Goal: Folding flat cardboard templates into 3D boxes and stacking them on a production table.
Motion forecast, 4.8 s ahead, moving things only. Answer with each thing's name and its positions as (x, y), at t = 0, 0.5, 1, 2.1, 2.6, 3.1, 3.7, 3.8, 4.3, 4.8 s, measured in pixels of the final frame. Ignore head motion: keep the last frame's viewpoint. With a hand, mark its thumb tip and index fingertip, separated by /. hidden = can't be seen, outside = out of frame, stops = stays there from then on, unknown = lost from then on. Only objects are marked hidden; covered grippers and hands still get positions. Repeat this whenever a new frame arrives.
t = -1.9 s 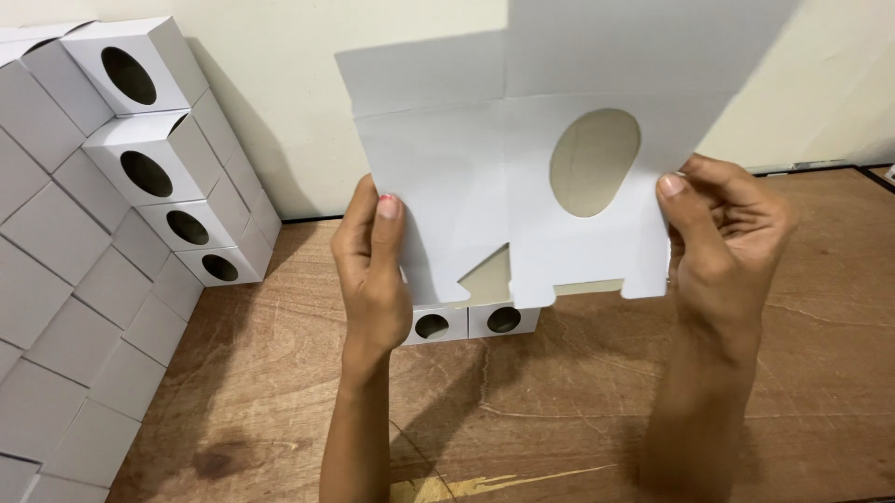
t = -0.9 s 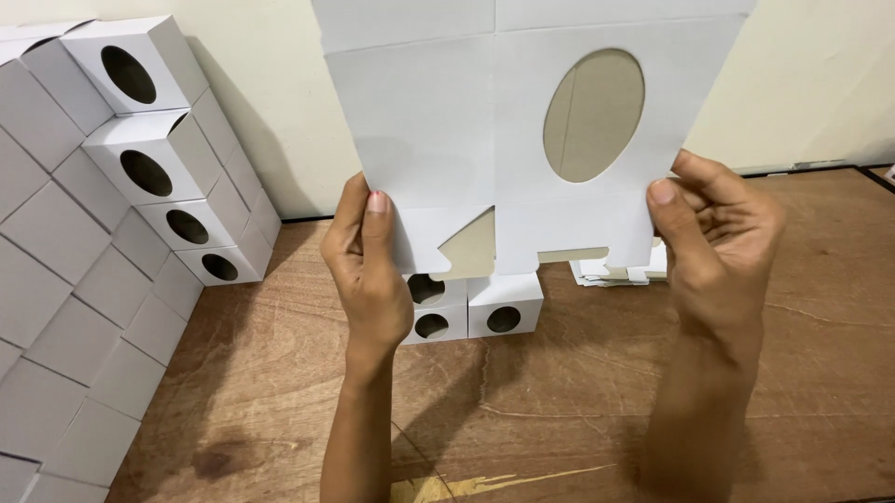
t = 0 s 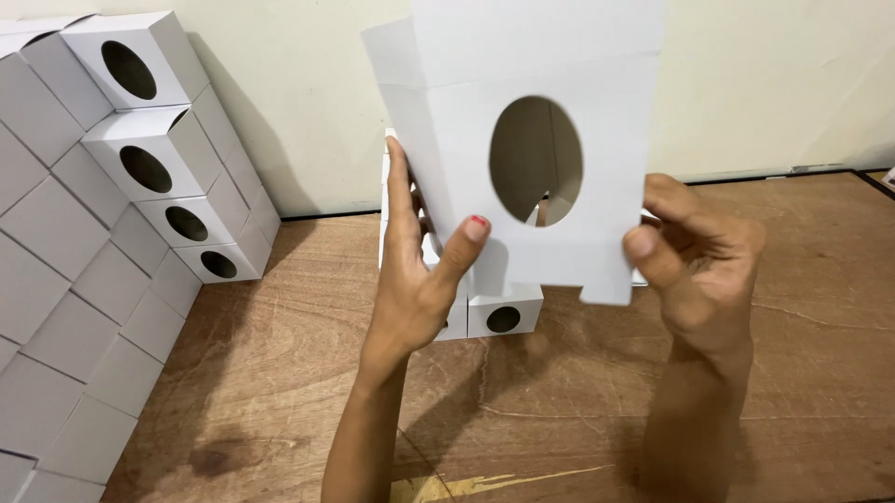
white cardboard box with oval window: (524, 154) (501, 155) (519, 170) (527, 176) (572, 171) (541, 199) (543, 193) (536, 189) (505, 208) (507, 211)
left hand: (475, 218)/(390, 135) (478, 212)/(444, 145) (446, 201)/(411, 138) (531, 277)/(535, 264) (523, 247)/(522, 265) (480, 224)/(485, 274) (498, 222)/(521, 222) (498, 223)/(521, 221) (492, 232)/(511, 233) (504, 238)/(515, 221)
right hand: (631, 232)/(621, 185) (561, 250)/(604, 171) (487, 298)/(505, 247) (546, 300)/(560, 261) (533, 265)/(554, 252) (512, 273)/(532, 255) (534, 241)/(557, 238) (555, 233)/(592, 215) (535, 263)/(551, 213) (544, 223)/(559, 199)

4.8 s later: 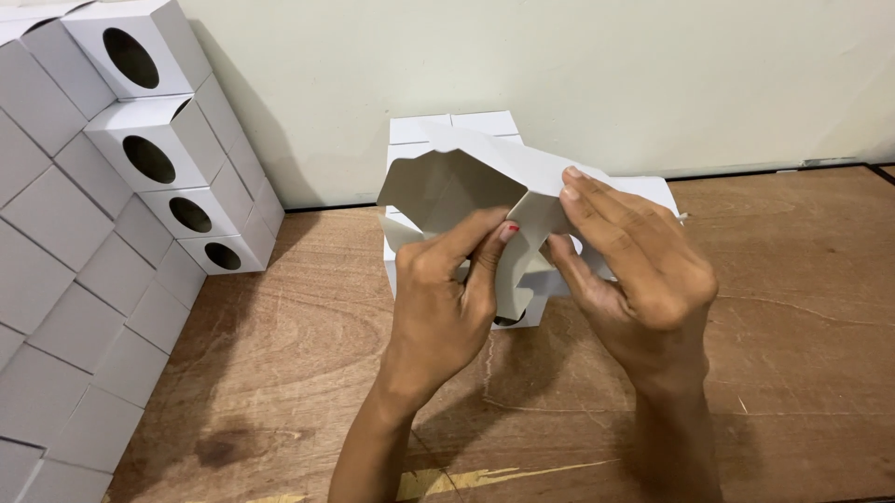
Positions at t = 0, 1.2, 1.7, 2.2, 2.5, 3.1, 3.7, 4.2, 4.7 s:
white cardboard box with oval window: (510, 207) (565, 199) (597, 177) (530, 184) (539, 213) (544, 240) (535, 249) (526, 245) (530, 253)
left hand: (507, 235)/(519, 217) (548, 257)/(537, 241) (569, 268)/(446, 143) (530, 264)/(440, 132) (543, 292)/(491, 154) (544, 293)/(521, 190) (536, 294)/(515, 205) (529, 289)/(505, 205) (530, 297)/(510, 209)
right hand: (549, 219)/(564, 195) (632, 198)/(681, 175) (666, 189)/(758, 160) (623, 236)/(652, 199) (576, 265)/(582, 251) (580, 266)/(579, 262) (574, 264)/(571, 263) stops

